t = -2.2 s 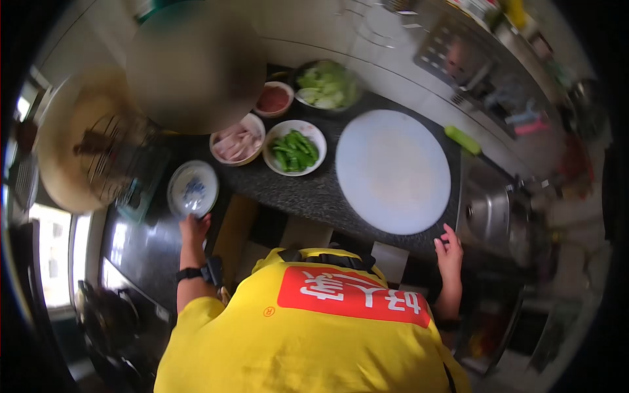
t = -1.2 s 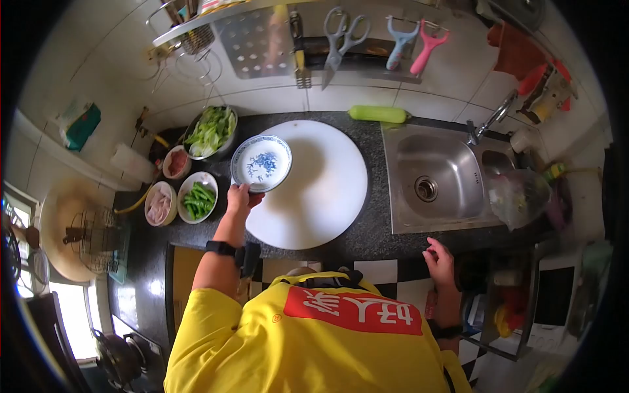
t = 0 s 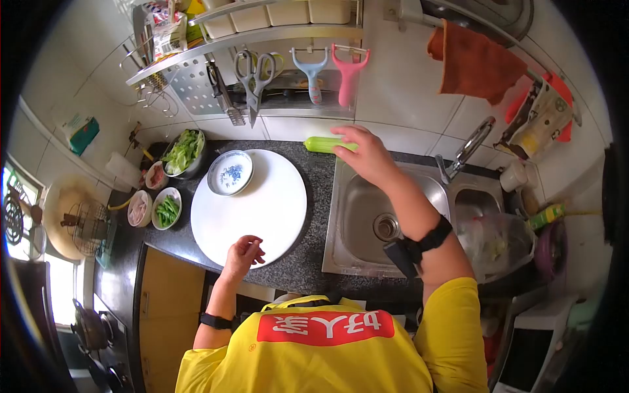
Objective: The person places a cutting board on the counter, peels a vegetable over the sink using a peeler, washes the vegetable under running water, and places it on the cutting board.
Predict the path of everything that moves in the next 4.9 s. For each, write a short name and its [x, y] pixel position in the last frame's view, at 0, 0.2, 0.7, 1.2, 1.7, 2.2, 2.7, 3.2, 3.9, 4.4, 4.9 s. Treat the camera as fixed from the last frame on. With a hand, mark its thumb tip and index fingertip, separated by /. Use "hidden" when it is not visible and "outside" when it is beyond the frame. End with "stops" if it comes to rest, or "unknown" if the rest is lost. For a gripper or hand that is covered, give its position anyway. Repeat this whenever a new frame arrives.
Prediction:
long green gourd: [331, 145] [331, 145] [331, 145] [331, 145] [338, 146] [341, 148] [402, 195] [416, 204] [415, 201] [427, 207] [421, 199]
light blue peeler: [312, 74] [312, 74] [289, 70] [402, 201] [430, 246] [435, 251] [451, 210] [462, 210] [446, 178] [450, 178] [442, 170]
left hand: [258, 242]/[260, 242] [254, 246]/[256, 245] [267, 236]/[270, 236] [327, 172]/[329, 154] [336, 145]/[340, 137] [339, 153]/[345, 137] [402, 195]/[403, 180] [399, 190]/[416, 186] [398, 178]/[419, 180] [421, 183]/[427, 185] [412, 169]/[421, 175]
right hand: [336, 150]/[336, 134] [304, 129]/[307, 104] [302, 96]/[296, 87] [400, 225]/[398, 223] [420, 268]/[423, 264] [427, 273]/[429, 269] [451, 229]/[461, 219] [466, 228]/[470, 211] [453, 196]/[456, 177] [458, 197]/[459, 179] [450, 189]/[450, 172]

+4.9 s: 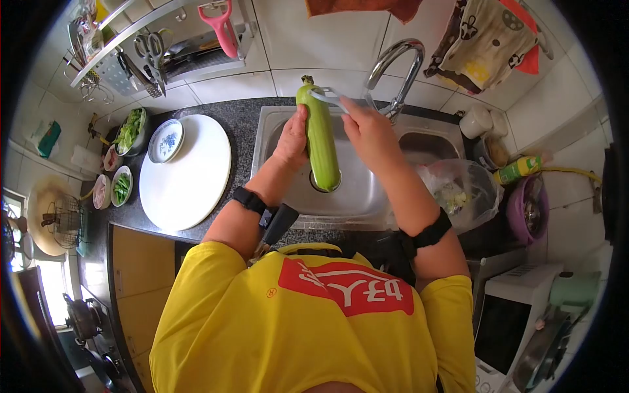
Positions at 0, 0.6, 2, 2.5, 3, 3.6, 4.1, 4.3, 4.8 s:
long green gourd: [319, 137] [293, 122] [306, 138] [287, 126] [311, 147] [311, 145] [308, 145] [298, 135] [294, 141]
light blue peeler: [335, 100] [318, 134] [323, 118] [343, 171] [326, 105] [329, 106] [326, 123] [321, 151] [341, 140]
left hand: [301, 105]/[321, 111] [267, 99]/[287, 97] [284, 107]/[305, 113] [255, 105]/[278, 104] [292, 112]/[315, 121] [293, 111]/[312, 119] [290, 111]/[308, 117] [275, 105]/[295, 109] [264, 113]/[289, 112]
right hand: [346, 120]/[344, 100] [331, 149]/[326, 132] [332, 129]/[331, 119] [351, 176]/[347, 169] [334, 113]/[335, 103] [341, 117]/[341, 108] [335, 135]/[334, 122] [335, 163]/[331, 150] [353, 150]/[352, 141]

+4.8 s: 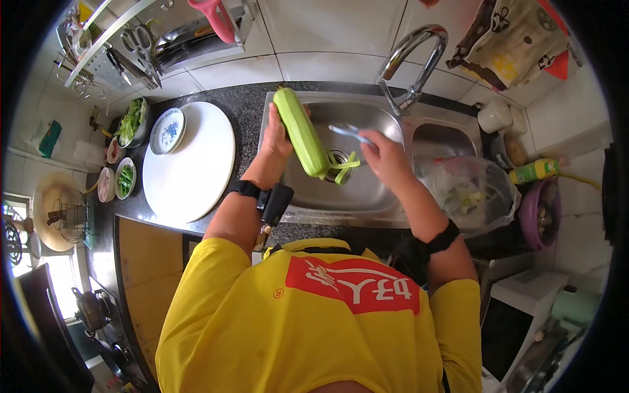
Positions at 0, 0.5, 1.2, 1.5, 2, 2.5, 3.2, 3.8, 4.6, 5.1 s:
long green gourd: [301, 133] [318, 144] [298, 122] [290, 118] [311, 123] [310, 132] [312, 126] [295, 120] [315, 135] [290, 114]
light blue peeler: [352, 135] [334, 102] [331, 161] [356, 157] [339, 134] [346, 108] [329, 118] [350, 118] [335, 95] [326, 169]
left hand: [267, 103]/[296, 100] [295, 104]/[320, 112] [271, 89]/[294, 92] [252, 94]/[279, 90] [270, 102]/[312, 101] [289, 107]/[315, 115] [296, 102]/[312, 103] [265, 98]/[298, 97] [302, 107]/[323, 117] [268, 91]/[289, 95]
right hand: [365, 146]/[364, 136] [343, 113]/[343, 99] [349, 173]/[344, 160] [359, 169]/[360, 156] [331, 155]/[347, 134] [352, 122]/[356, 111] [341, 132]/[339, 117] [360, 133]/[362, 121] [344, 105]/[346, 94] [343, 178]/[340, 167]

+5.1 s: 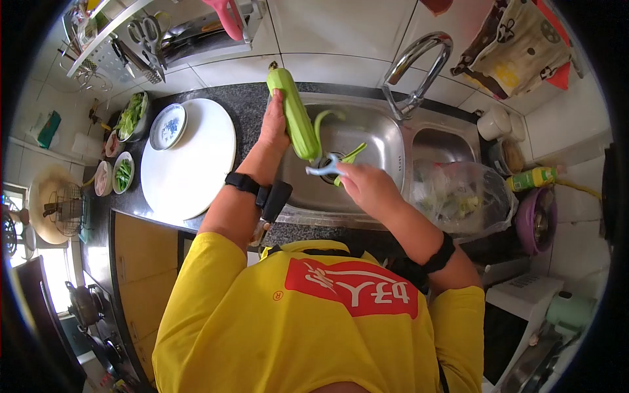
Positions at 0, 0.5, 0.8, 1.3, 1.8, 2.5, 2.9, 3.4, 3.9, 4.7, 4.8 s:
long green gourd: [294, 114] [314, 134] [320, 137] [319, 132] [296, 111] [318, 136] [321, 138] [295, 107] [323, 137] [308, 124] [304, 117]
light blue peeler: [329, 170] [346, 103] [344, 98] [339, 117] [355, 166] [346, 97] [346, 103] [352, 174] [352, 102] [335, 154] [338, 172]
left hand: [273, 90]/[293, 95] [294, 103]/[327, 117] [307, 106]/[330, 119] [307, 104]/[325, 112] [274, 89]/[296, 90] [305, 104]/[330, 116] [311, 107]/[330, 115] [272, 84]/[294, 85] [310, 101]/[335, 114] [295, 93]/[310, 101] [287, 89]/[305, 97]
right hand: [346, 180]/[343, 169] [356, 117]/[360, 108] [352, 109]/[356, 100] [349, 130]/[349, 119] [366, 175]/[363, 163] [356, 109]/[359, 99] [356, 117]/[359, 107] [362, 187]/[358, 174] [363, 116]/[367, 107] [348, 169]/[348, 155] [352, 186]/[350, 172]

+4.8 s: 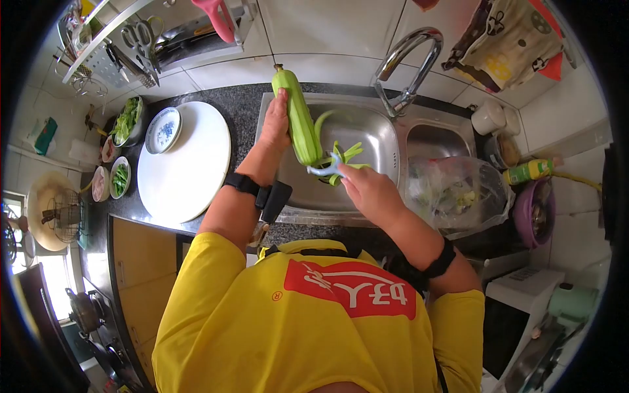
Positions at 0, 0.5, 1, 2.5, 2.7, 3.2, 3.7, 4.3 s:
long green gourd: [297, 116] [307, 130] [316, 138] [309, 122] [303, 122] [316, 135] [314, 138] [288, 113]
light blue peeler: [331, 169] [356, 122] [340, 94] [338, 138] [338, 136] [337, 90] [333, 114] [351, 174]
left hand: [279, 89]/[298, 96] [280, 98]/[311, 103] [306, 104]/[328, 117] [287, 98]/[317, 103] [276, 98]/[307, 101] [304, 104]/[328, 119] [301, 107]/[321, 114] [261, 87]/[289, 91]
right hand: [346, 183]/[344, 169] [365, 137]/[367, 127] [349, 106]/[352, 97] [332, 164]/[353, 137] [346, 154]/[359, 130] [347, 106]/[349, 94] [344, 129]/[345, 116] [362, 187]/[360, 174]

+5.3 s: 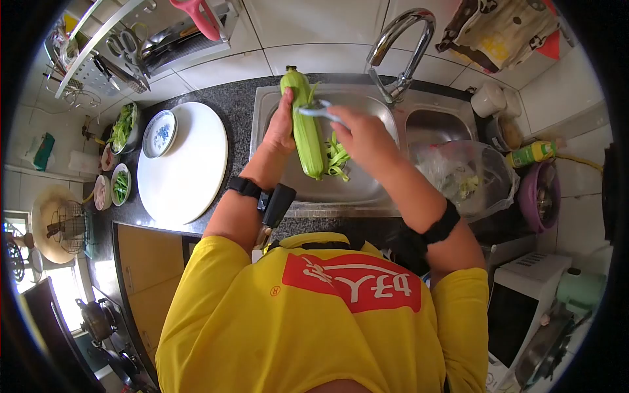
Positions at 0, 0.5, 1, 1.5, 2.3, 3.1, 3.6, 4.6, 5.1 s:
long green gourd: [306, 123] [287, 113] [314, 176] [322, 130] [287, 114] [283, 105] [288, 102] [282, 108] [288, 109]
light blue peeler: [321, 113] [356, 151] [357, 113] [387, 120] [343, 117] [317, 143] [317, 122] [346, 131] [327, 143]
left hand: [286, 86]/[312, 95] [259, 79]/[289, 86] [328, 133]/[346, 163] [250, 110]/[318, 108] [261, 100]/[296, 101] [267, 86]/[284, 91] [276, 83]/[287, 87] [269, 90]/[271, 93] [280, 89]/[279, 91]
right hand: [335, 124]/[333, 112] [362, 162]/[364, 148] [354, 132]/[353, 132] [374, 125]/[376, 127] [343, 137]/[346, 136] [335, 155]/[332, 140] [335, 137]/[329, 119] [355, 149]/[355, 140] [345, 156]/[342, 141]

